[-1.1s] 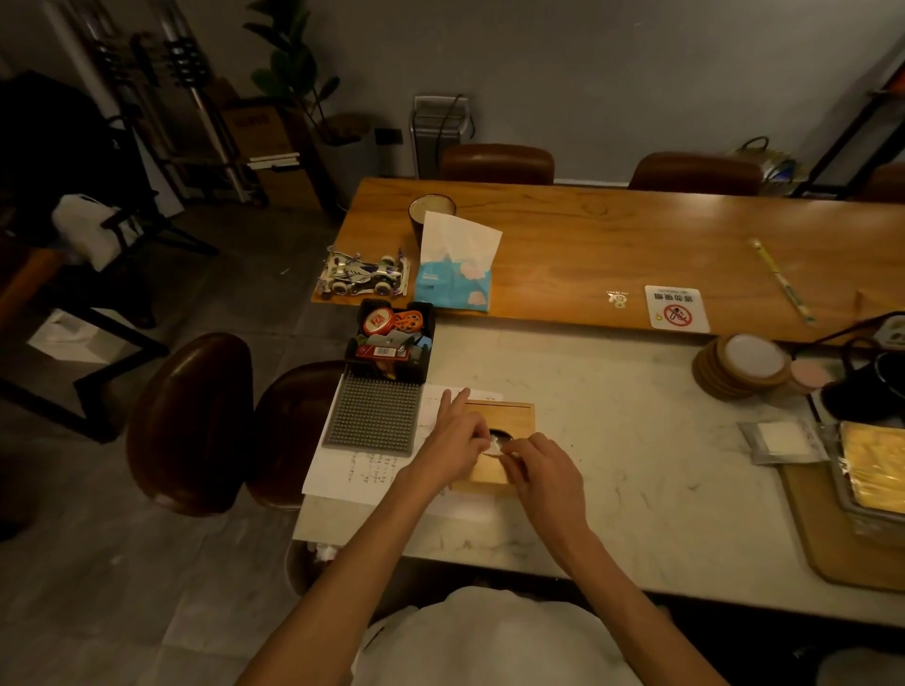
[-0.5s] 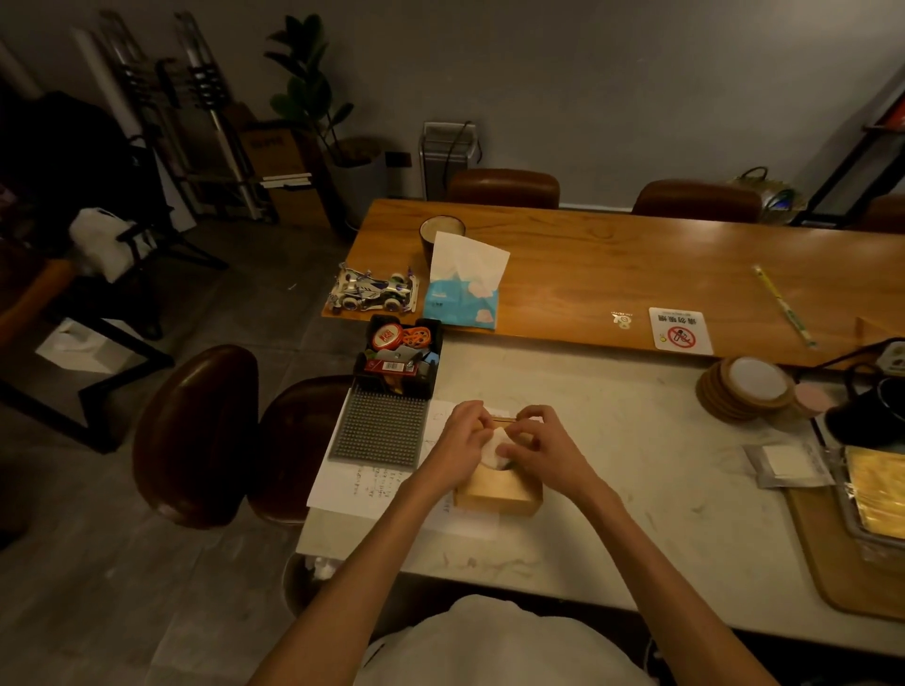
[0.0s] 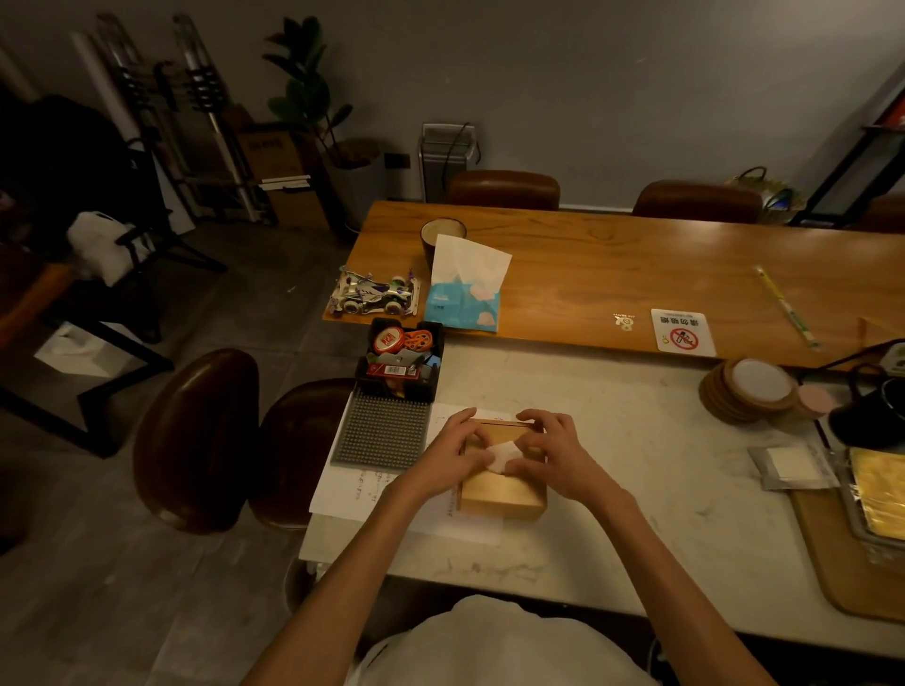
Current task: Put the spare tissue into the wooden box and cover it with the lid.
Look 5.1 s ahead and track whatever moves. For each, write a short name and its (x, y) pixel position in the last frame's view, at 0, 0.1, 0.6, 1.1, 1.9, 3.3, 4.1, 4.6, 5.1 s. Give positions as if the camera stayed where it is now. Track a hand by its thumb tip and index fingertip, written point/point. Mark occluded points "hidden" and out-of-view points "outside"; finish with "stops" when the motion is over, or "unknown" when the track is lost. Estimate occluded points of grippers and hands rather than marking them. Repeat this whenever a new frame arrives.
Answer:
wooden tissue box with lid: (502, 472) (503, 472) (504, 470) (503, 466) (505, 467) (528, 396) (543, 360) stops
white tissue: (502, 457) (503, 454) (502, 451) (504, 450) (505, 451) (526, 381) (542, 346) stops
left hand: (492, 455)/(492, 448) (493, 453)/(489, 447) (487, 450)/(482, 448) (486, 447)/(485, 451) (487, 447)/(491, 448) (514, 386)/(487, 366) (530, 363)/(512, 336) (534, 357)/(512, 334) (516, 375)/(497, 373)
right hand: (507, 466)/(508, 459) (509, 465)/(514, 465) (515, 457)/(517, 452) (520, 458)/(521, 459) (522, 462)/(523, 460) (540, 404)/(553, 378) (555, 362)/(569, 345) (558, 356)/(575, 347) (573, 370)/(590, 369)

